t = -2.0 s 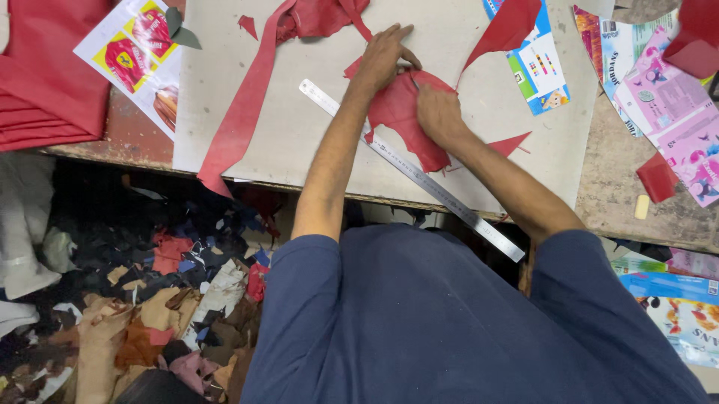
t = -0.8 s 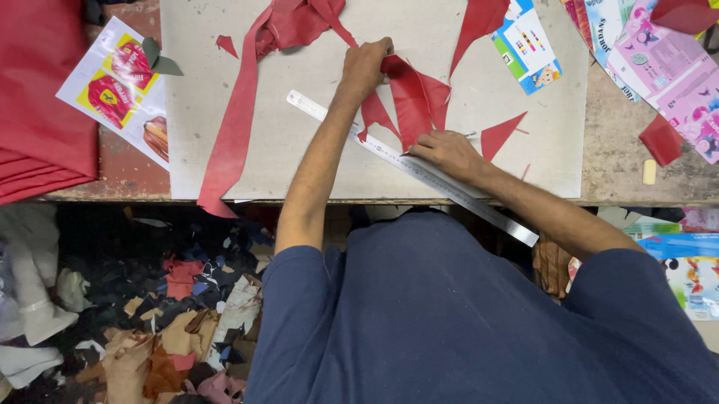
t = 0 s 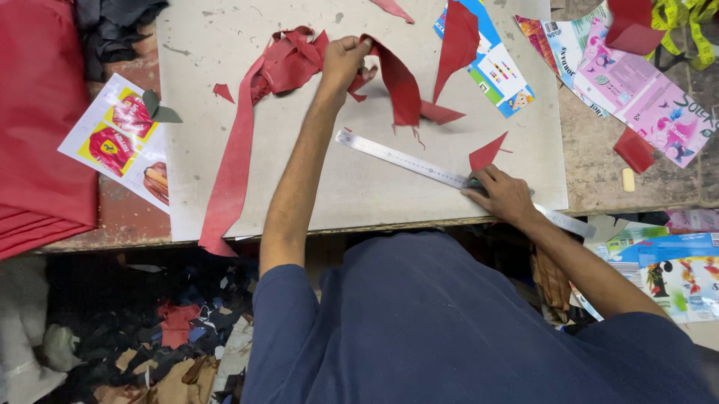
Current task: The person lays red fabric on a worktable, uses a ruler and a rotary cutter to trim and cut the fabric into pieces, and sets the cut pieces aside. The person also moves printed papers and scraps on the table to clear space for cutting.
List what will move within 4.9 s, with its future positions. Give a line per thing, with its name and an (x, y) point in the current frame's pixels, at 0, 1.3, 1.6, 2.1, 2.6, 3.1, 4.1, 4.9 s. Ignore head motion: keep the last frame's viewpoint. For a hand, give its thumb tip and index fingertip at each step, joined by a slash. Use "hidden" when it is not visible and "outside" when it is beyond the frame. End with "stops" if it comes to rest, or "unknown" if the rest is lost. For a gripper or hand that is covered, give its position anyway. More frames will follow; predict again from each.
steel ruler: (463, 183) (495, 128) (495, 127) (502, 118) (502, 118) (502, 118) (489, 142) (524, 117)
teal cutter knife: (473, 183) (539, 140) (545, 139) (385, 120) (230, 133) (217, 270) (539, 226) (579, 128)
curved red leather panel: (399, 84) (631, 3) stops
long red leather strip: (234, 163) (234, 163) (234, 163) (234, 163) (147, 208) (163, 235) hidden hidden
crumpled red leather scrap: (292, 62) (292, 62) (292, 62) (292, 62) (241, 92) (214, 265) hidden hidden
pointed red leather scrap: (457, 43) (477, 44) (455, 122) hidden hidden hidden hidden hidden
small angular red leather offcut: (438, 112) (433, 97) (468, 92) hidden hidden hidden hidden hidden
left hand: (373, 38)/(372, 54) (476, 81)/(470, 74) (457, 127)/(458, 117) (249, 268)/(214, 268) (182, 206)/(169, 189) (210, 277)/(211, 255) (387, 142)/(391, 110) (453, 24)/(467, 24)
right hand: (468, 193)/(475, 175) (526, 151)/(538, 131) (532, 144)/(542, 127) (386, 128)/(372, 110) (237, 139)/(207, 127) (212, 281)/(204, 289) (534, 221)/(541, 218) (563, 129)/(571, 128)

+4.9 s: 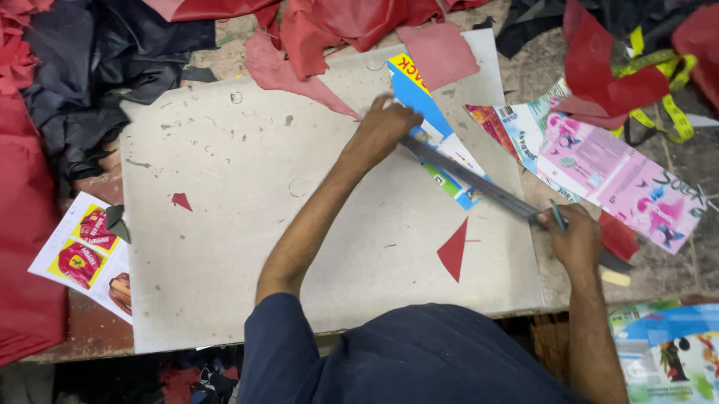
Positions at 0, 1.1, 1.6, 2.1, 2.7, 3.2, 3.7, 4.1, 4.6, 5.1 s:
steel ruler: (500, 196) (548, 161) stops
teal cutter knife: (557, 215) (532, 189) stops
large irregular red leather piece: (343, 20) outside (326, 217) (333, 219) (347, 222) (294, 228) (298, 230) (301, 230) stops
left hand: (402, 126)/(417, 124) outside (329, 310)/(335, 287) (285, 214)/(234, 203) (142, 167)/(131, 133) (178, 271)/(172, 258) (284, 236)/(250, 209) (429, 361)/(440, 300) (254, 204)/(223, 182) (384, 291)/(358, 246)
right hand: (541, 216)/(551, 213) (510, 202)/(525, 180) (422, 253)/(418, 221) (387, 255)/(394, 243) (475, 280)/(501, 203) (369, 252)/(363, 238) (388, 293)/(377, 263) (455, 286)/(456, 275) (461, 232)/(465, 212) (461, 193)/(489, 158)

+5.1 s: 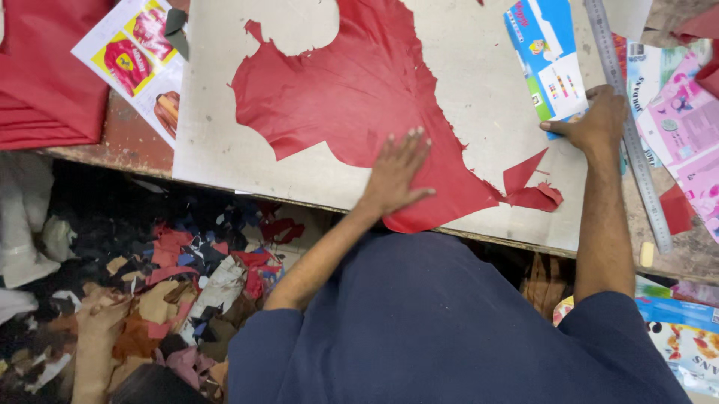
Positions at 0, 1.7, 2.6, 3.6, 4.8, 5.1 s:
cardboard template, blue print with plain back: (546, 56) (401, 96) (272, 51) (303, 61) (299, 48) (297, 43)
large irregular red leather piece: (365, 107) (365, 107) (382, 123) (385, 112) (388, 122) (392, 121)
left hand: (436, 191)/(427, 139) (353, 12)/outside (276, 150)/(265, 142) (274, 143)/(268, 144) (289, 143)/(285, 134) (296, 124)/(300, 107)
right hand: (543, 123)/(590, 94) (445, 200)/(465, 186) (287, 135)/(300, 117) (305, 91)/(314, 53) (403, 13)/outside outside

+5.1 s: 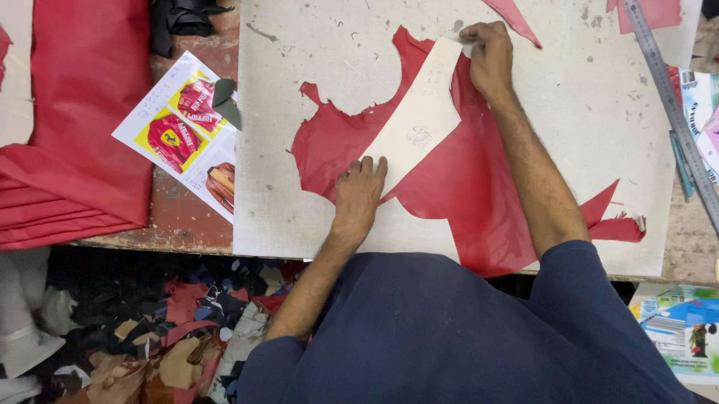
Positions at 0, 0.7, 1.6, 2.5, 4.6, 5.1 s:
cardboard template, blue print with plain back: (418, 123) (396, 165) (413, 133) (408, 144) (415, 142) (415, 141)
large irregular red leather piece: (455, 166) (444, 170) (455, 172) (463, 184) stops
left hand: (368, 184)/(374, 167) (388, 207)/(383, 174) (444, 113)/(438, 75) (444, 82)/(452, 49) unknown
right hand: (478, 41)/(461, 31) (459, 75)/(447, 61) (440, 32)/(450, 31) (362, 233)/(366, 181) (368, 208)/(365, 193) (362, 229)/(358, 203)

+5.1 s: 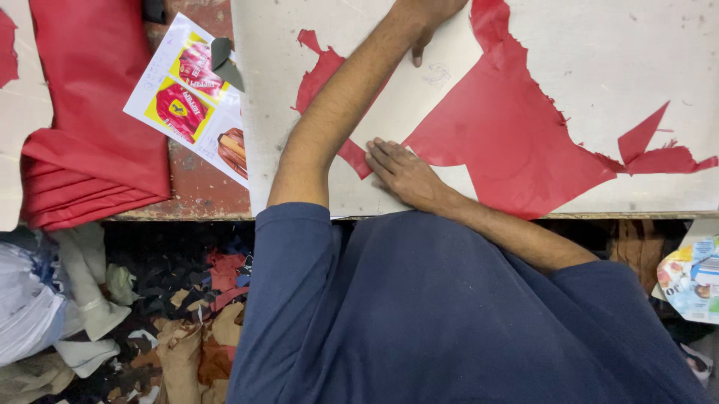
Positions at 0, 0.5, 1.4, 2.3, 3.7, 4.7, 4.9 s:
teal cutter knife: outside outside outside outside (487, 85) (339, 221) (370, 192)
cardboard template, blue print with plain back: (427, 79) (429, 77) (441, 65) (420, 73) (422, 74) (415, 78) (416, 79)
right hand: (377, 181)/(370, 154) (656, 147)/(651, 133) outside outside (483, 96)/(486, 73) (324, 223)/(343, 208) (354, 202)/(369, 188)

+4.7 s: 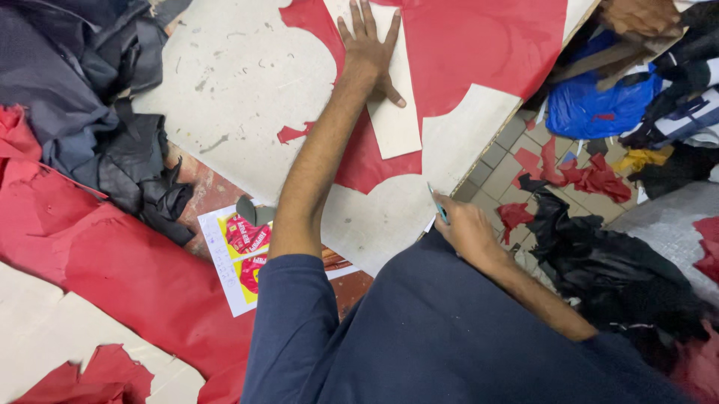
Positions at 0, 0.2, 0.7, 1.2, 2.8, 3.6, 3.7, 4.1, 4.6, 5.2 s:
teal cutter knife: (439, 206) (437, 164) (416, 156) (389, 118) (401, 180) (445, 137) (468, 127) (423, 23) (420, 38) outside
cardboard template, blue print with plain back: (380, 62) (382, 60) (381, 61) (380, 51) (392, 73) (380, 51) (381, 49) stops
ragged red leather offcut: hidden hidden hidden hidden hidden hidden hidden (346, 136) (317, 127) hidden
left hand: (397, 109)/(394, 11) (393, 106)/(395, 13) (389, 105)/(394, 15) (402, 46)/outside (396, 33)/(414, 3) (379, 137)/(395, 67) (379, 133)/(380, 69) (329, 107)/(319, 111) (306, 170)/(299, 176) (379, 153)/(342, 157)
right hand: (438, 217)/(437, 192) (444, 177)/(441, 157) (417, 160)/(419, 146) (386, 121)/(382, 95) (401, 189)/(394, 171) (467, 131)/(446, 132) (490, 120)/(467, 123) (437, 38)/(426, 22) (430, 42)/(410, 27) outside

